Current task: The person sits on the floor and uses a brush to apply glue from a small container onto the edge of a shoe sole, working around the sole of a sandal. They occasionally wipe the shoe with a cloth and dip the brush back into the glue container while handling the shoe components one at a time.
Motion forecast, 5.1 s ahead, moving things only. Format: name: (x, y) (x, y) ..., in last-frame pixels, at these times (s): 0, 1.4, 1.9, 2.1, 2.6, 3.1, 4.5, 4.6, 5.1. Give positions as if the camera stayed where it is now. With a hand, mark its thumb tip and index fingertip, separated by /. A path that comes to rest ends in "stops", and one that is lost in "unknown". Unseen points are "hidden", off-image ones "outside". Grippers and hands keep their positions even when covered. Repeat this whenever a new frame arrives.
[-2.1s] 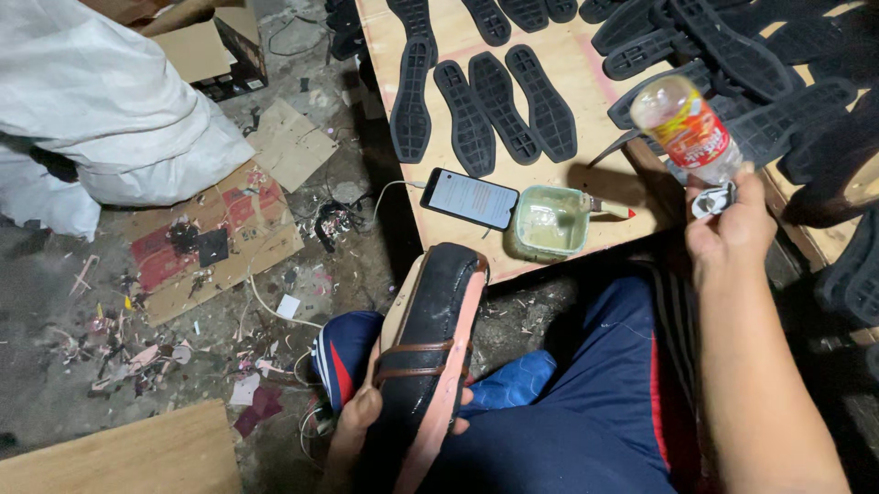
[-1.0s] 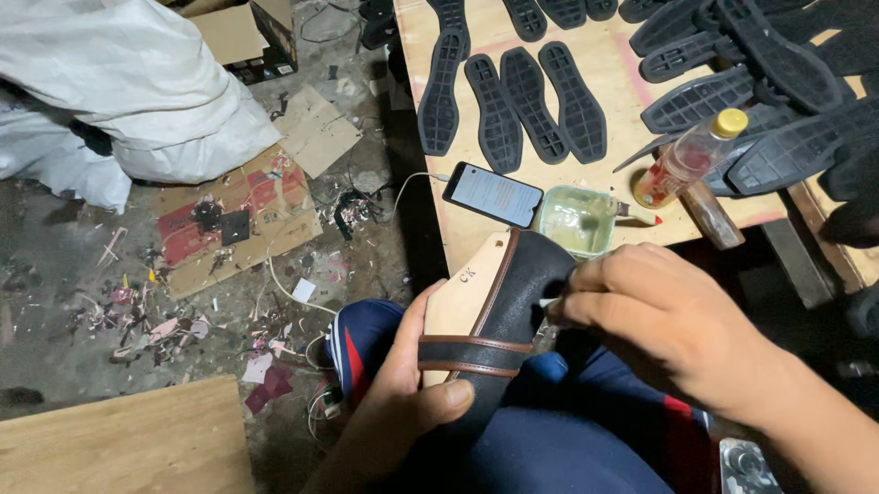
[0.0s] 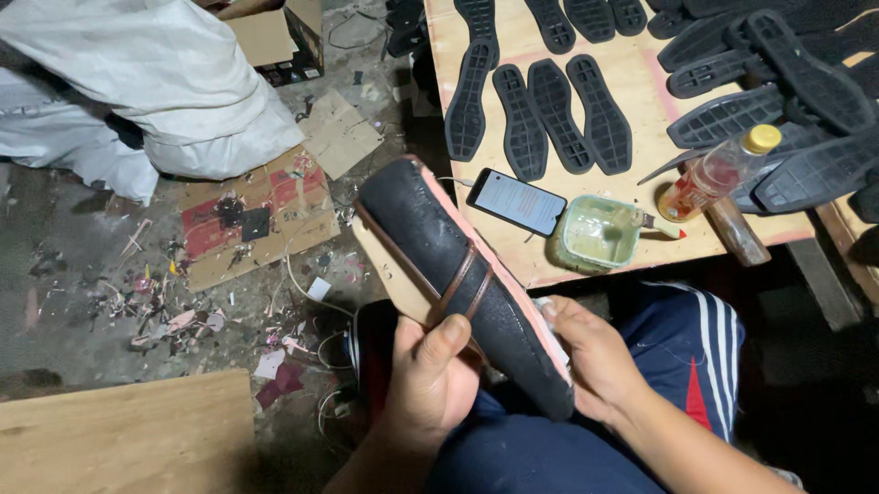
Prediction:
black shoe with brown strap on a last: (463, 285) (483, 270) (495, 278) (505, 281) (514, 283) (513, 282) (485, 271) (484, 271) (472, 270)
small white cloth: (549, 324) (585, 285) (516, 379) (528, 353) (523, 378) (519, 384) (529, 351) (529, 353) (692, 400)
left hand: (458, 324)/(458, 254) (417, 251)/(511, 256) (439, 253)/(513, 237) (445, 252)/(520, 238) (456, 254)/(534, 245) (456, 255)/(530, 245) (420, 268)/(498, 242) (418, 270)/(495, 244) (445, 270)/(506, 275)
right hand: (548, 308)/(537, 312) (583, 272)/(578, 256) (537, 391)/(525, 366) (549, 380)/(535, 349) (532, 394)/(528, 366) (530, 400)/(524, 370) (545, 374)/(537, 352) (546, 378)/(537, 358) (688, 357)/(674, 351)

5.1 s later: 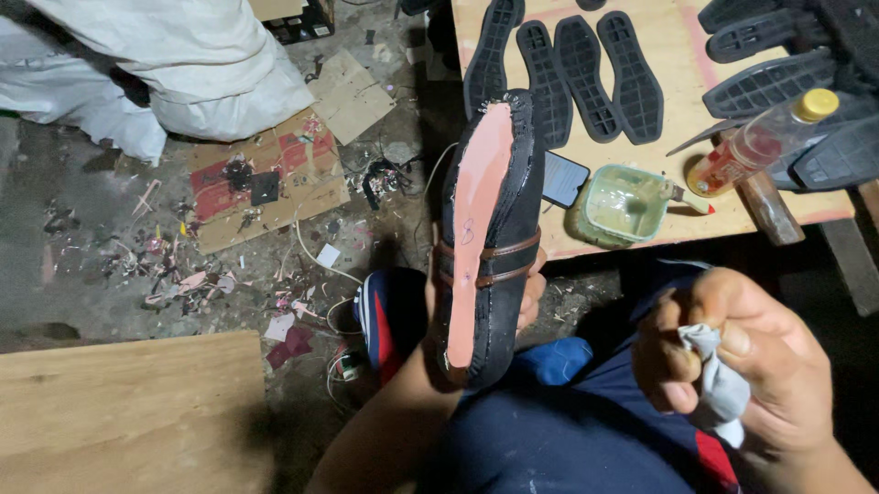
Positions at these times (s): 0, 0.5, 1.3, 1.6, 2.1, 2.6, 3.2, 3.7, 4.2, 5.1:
black shoe with brown strap on a last: (488, 240) (484, 244) (486, 251) (492, 256) (494, 254) (484, 259) (487, 278) (479, 292) (480, 293) (492, 294)
plastic bottle with yellow cap: (755, 145) (755, 145) (755, 145) (755, 145) (755, 145) (755, 145) (755, 145) (755, 145) (757, 146) (816, 132)
small white cloth: (716, 380) (568, 337) (558, 323) (531, 327) (532, 325) (587, 298) (604, 306) (837, 124) (814, 175) (782, 242)
left hand: (459, 239)/(523, 246) (449, 237)/(512, 253) (457, 251)/(519, 250) (464, 255)/(526, 250) (469, 249)/(529, 256) (471, 254)/(523, 252) (473, 276)/(529, 250) (455, 282)/(528, 263) (449, 274)/(534, 269) (457, 264)/(540, 274)
right hand: (715, 336)/(700, 330) (574, 335)/(572, 313) (560, 352)/(544, 316) (533, 378)/(520, 342) (540, 362)/(528, 327) (618, 295)/(613, 269) (640, 308)/(649, 307) (840, 125)/(851, 98) (815, 129)/(814, 112) (866, 185)/(835, 186)

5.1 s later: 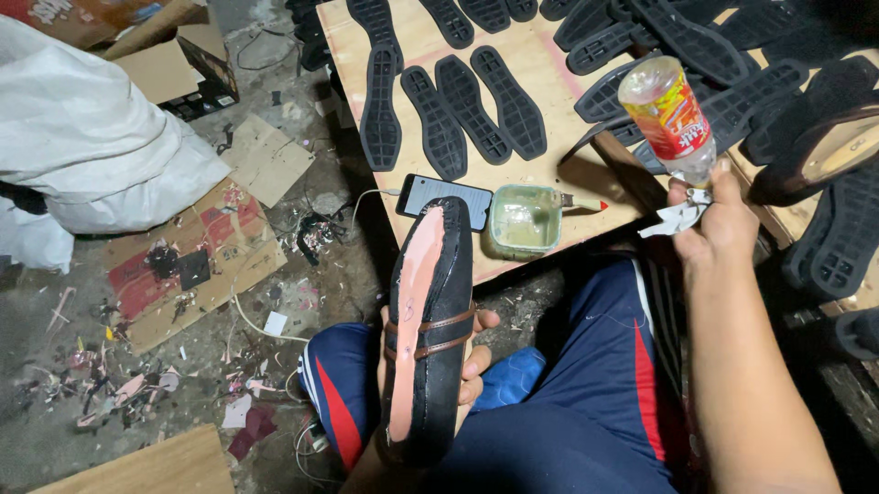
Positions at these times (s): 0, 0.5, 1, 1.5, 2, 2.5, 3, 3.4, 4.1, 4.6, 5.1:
black shoe with brown strap on a last: (427, 329) (426, 287) (439, 249) (451, 255) (459, 261) (470, 271) (467, 273) (469, 279) (408, 271) (435, 329) (447, 355)
plastic bottle with yellow cap: (669, 121) (621, 149) (608, 142) stops
small white cloth: (679, 215) (665, 181) (644, 129) (448, 349) (441, 379) hidden hidden hidden (515, 342) (506, 251) (560, 199)
left hand: (388, 308)/(468, 299) (376, 272)/(469, 262) (394, 233)/(475, 217) (419, 237)/(493, 225) (423, 241)/(498, 230) (420, 250)/(494, 238) (417, 257)/(491, 243) (413, 264)/(487, 249) (352, 278)/(431, 252) (360, 309)/(428, 273) (408, 377)/(464, 310)
right hand: (726, 154)/(705, 159) (660, 124)/(694, 124) (642, 147)/(640, 133) (467, 367)/(452, 343) (461, 375)/(452, 352) (489, 337)/(482, 312) (474, 374)/(465, 351) (491, 388)/(475, 365) (518, 303)/(503, 298) (518, 245)/(510, 247) (570, 197)/(561, 183)

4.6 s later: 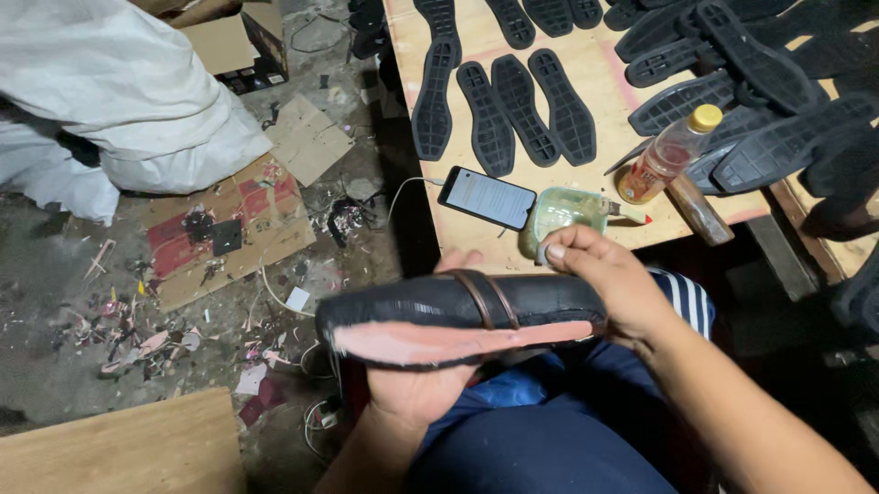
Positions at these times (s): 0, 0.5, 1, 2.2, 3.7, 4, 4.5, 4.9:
black shoe with brown strap on a last: (464, 321) (479, 346) (479, 349) (421, 326) (440, 358) (443, 363) (444, 363) (455, 357)
small white cloth: (544, 254) hidden (636, 238) (710, 225) (684, 184) stops
brush with red-tipped handle: (622, 211) (622, 211) (622, 211) (622, 211) (664, 195) (595, 174) (619, 185) (653, 224)
green plastic glue container: (567, 220) (567, 220) (567, 220) (567, 220) (583, 180) stops
left hand: (397, 291)/(466, 265) (442, 362)/(498, 306) (466, 383)/(484, 275) (374, 302)/(448, 292) (385, 353)/(466, 338) (392, 354)/(466, 340) (388, 354)/(469, 348) (405, 359)/(456, 300)
right hand: (555, 250)/(546, 250) (617, 207)/(609, 192) (598, 269)/(601, 245) (716, 223)/(735, 190) (641, 199)/(638, 195) (589, 184)/(592, 172) (613, 193)/(617, 183) (649, 228)/(636, 229)

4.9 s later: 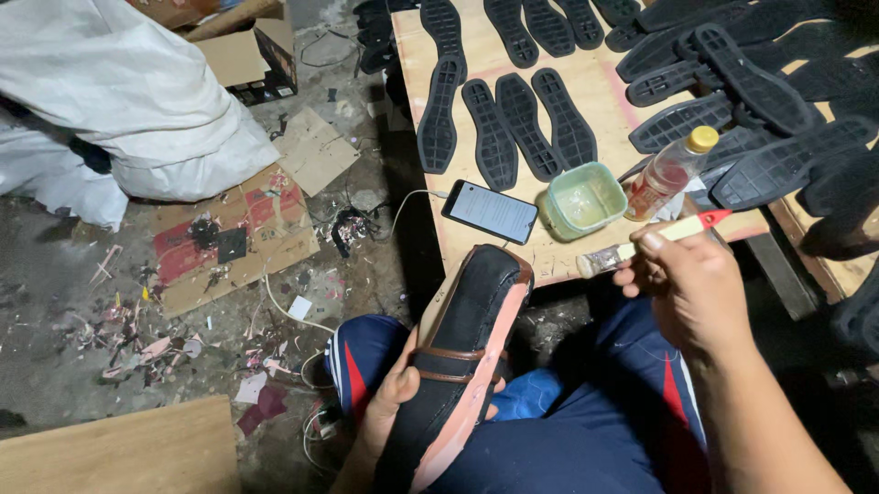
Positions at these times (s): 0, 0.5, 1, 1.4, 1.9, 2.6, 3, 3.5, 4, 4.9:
black shoe with brown strap on a last: (456, 368) (465, 358) (464, 357) (462, 356) (461, 357) (464, 358) (463, 352) (471, 286) (471, 283) (470, 336)
brush with red-tipped handle: (652, 240) (602, 361) (636, 338) (616, 350) (595, 369) (595, 360) (601, 344) (583, 382) (696, 248) (612, 255)
left hand: (407, 369)/(457, 311) (421, 380)/(464, 290) (437, 390)/(444, 299) (436, 385)/(443, 302) (435, 375)/(442, 299) (430, 371)/(448, 301) (432, 348)/(455, 284) (446, 275)/(468, 252) (410, 247)/(500, 238) (486, 388)/(451, 309)
right hand: (650, 244)/(637, 245) (574, 344)/(592, 318) (600, 337)/(622, 310) (579, 342)/(601, 317) (556, 368)/(574, 341) (557, 362)/(572, 331) (583, 366)/(576, 335) (548, 379)/(557, 346) (710, 270)/(710, 242) (617, 256)/(599, 234)

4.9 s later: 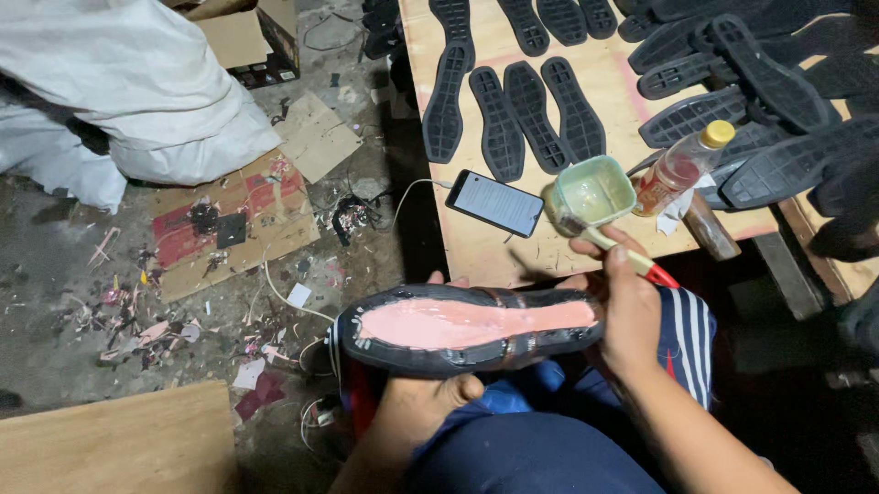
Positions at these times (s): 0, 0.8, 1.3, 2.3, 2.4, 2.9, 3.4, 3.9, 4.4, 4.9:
black shoe with brown strap on a last: (471, 329) (449, 353) (464, 330) (495, 297) (488, 298) (481, 296) (477, 293) (476, 300) (494, 335) (493, 336)
brush with red-tipped handle: (618, 251) (600, 188) (670, 201) (640, 352) (641, 383) (642, 384) (638, 404) (624, 421) (633, 403) (623, 405)
left hand: (487, 382)/(453, 301) (483, 399)/(451, 320) (508, 376)/(457, 283) (512, 329)/(491, 295) (502, 331)/(490, 296) (491, 326)/(491, 293) (489, 327)/(485, 277) (507, 338)/(480, 271) (504, 367)/(491, 283) (502, 373)/(490, 283)
right hand: (622, 252)/(604, 229) (585, 197)/(591, 184) (661, 199)/(657, 191) (612, 365)/(614, 337) (606, 386)/(606, 357) (603, 393)/(604, 361) (597, 408)/(599, 378) (567, 413)/(582, 384) (581, 392)/(593, 368) (575, 397)/(581, 371)

